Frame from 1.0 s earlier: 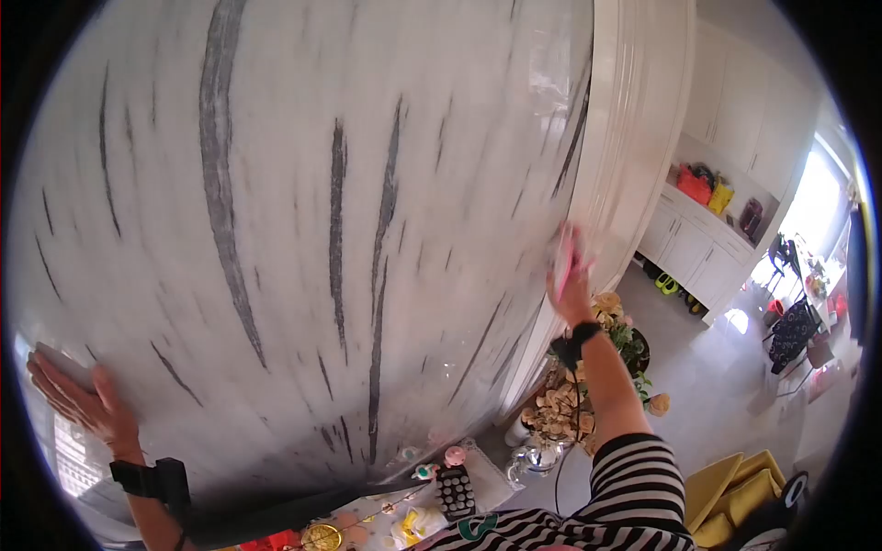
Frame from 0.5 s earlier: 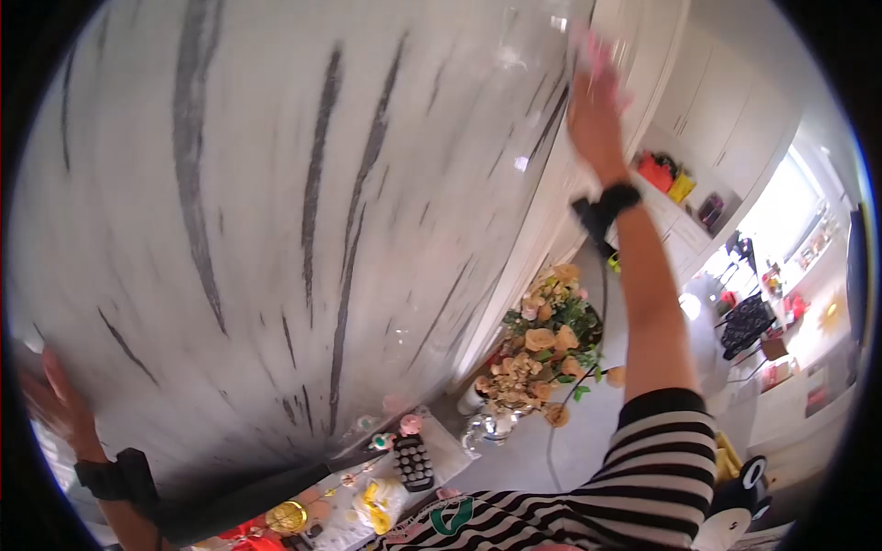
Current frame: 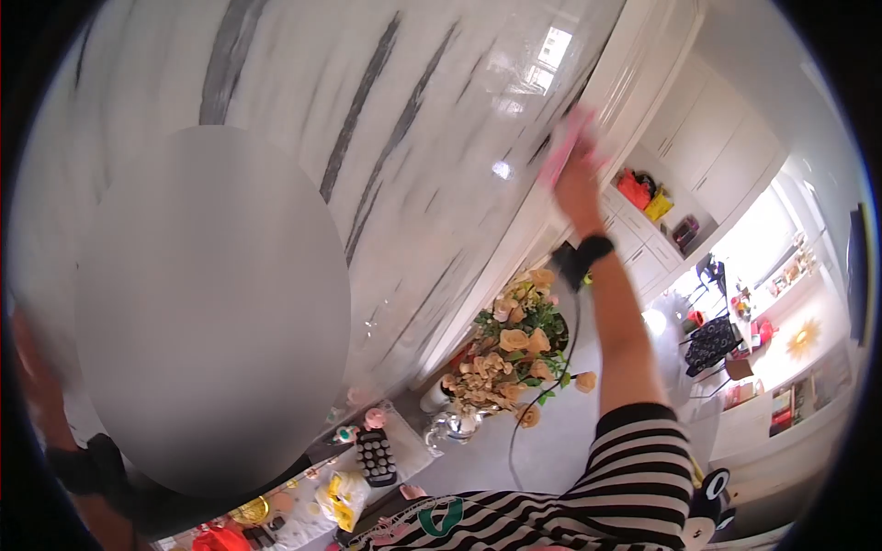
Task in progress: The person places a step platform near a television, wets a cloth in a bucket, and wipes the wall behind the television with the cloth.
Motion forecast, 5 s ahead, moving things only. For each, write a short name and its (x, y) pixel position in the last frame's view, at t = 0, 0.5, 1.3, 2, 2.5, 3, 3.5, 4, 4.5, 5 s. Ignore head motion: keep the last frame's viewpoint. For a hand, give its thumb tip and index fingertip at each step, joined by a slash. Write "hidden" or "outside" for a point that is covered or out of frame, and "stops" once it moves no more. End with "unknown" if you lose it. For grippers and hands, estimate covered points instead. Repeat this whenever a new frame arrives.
pink and white cloth: (569, 142) (492, 256) (420, 353) (444, 295) (346, 388) (389, 360) (427, 335) (480, 231) (201, 41) outside
right hand: (562, 151)/(576, 118) (448, 210)/(462, 193) (407, 349)/(393, 352) (443, 288)/(450, 283) (345, 410)/(334, 409) unknown

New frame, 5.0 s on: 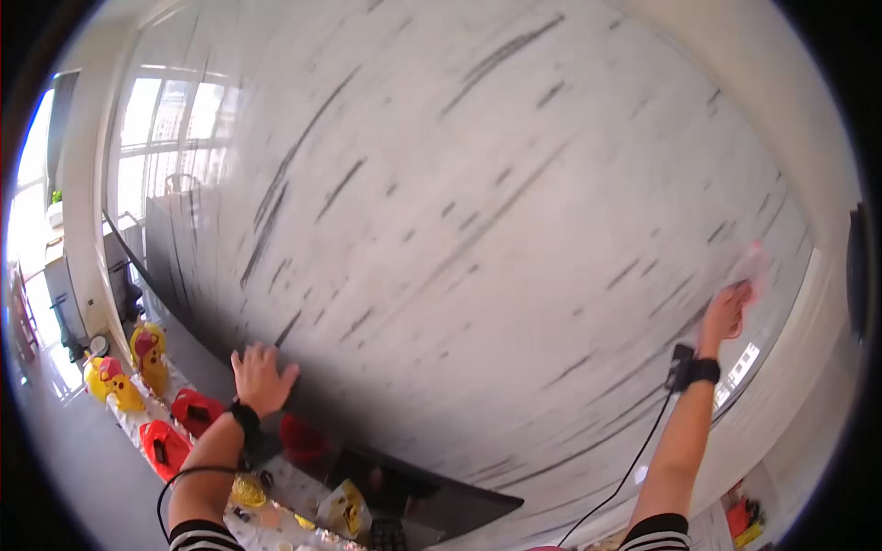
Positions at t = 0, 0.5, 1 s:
pink and white cloth: (744, 280) (550, 11) (362, 324)
left hand: (296, 368)/(276, 346) (292, 369)/(281, 366) (287, 372)/(277, 380)
right hand: (723, 282)/(732, 278) (507, 4)/outside (357, 337)/(341, 319)

